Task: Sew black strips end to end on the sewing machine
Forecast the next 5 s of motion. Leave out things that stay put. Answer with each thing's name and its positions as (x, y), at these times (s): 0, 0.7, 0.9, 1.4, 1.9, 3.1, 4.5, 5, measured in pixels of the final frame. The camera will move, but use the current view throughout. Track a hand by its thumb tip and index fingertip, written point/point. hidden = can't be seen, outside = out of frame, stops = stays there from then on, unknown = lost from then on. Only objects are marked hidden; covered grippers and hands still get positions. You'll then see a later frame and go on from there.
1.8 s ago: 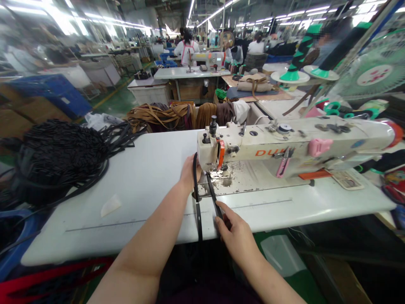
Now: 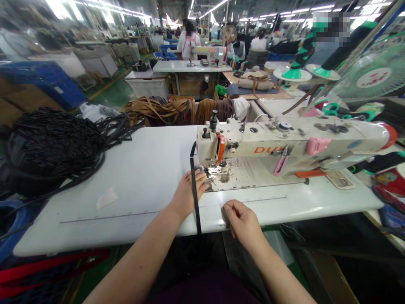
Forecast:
left hand: (207, 184)/(210, 178) (207, 184)/(209, 176) (206, 183)/(209, 176) (186, 177)/(192, 175) (107, 194)/(101, 189) (175, 192)/(177, 189) (176, 194)/(180, 194) (176, 195)/(180, 194)
right hand: (225, 205)/(225, 214) (225, 204)/(226, 214) (224, 205)/(226, 214) (225, 205)/(225, 214) (221, 204)/(222, 211) (228, 166)/(223, 161) (220, 164)/(218, 166) (213, 166)/(212, 168)

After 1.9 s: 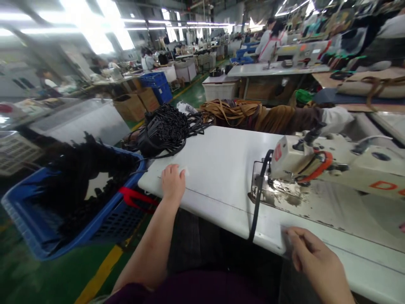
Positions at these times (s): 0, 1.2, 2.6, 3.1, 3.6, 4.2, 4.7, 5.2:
small white cloth scrap: (184, 171) hidden hidden hidden hidden hidden (293, 226) (225, 240)
left hand: (185, 171)/(182, 166) (235, 192)/(237, 190) (236, 194)/(239, 195) (235, 194)/(238, 195) (236, 194)/(239, 195) (236, 195)/(239, 196) (240, 200)/(245, 196) (220, 238)/(226, 234)
right hand: (290, 228)/(286, 235) (304, 190)/(298, 181) (290, 184)/(286, 184) (280, 183)/(278, 184) (306, 187)/(299, 186) (298, 182)/(299, 188) (290, 221)/(288, 220) (230, 240)/(225, 234)

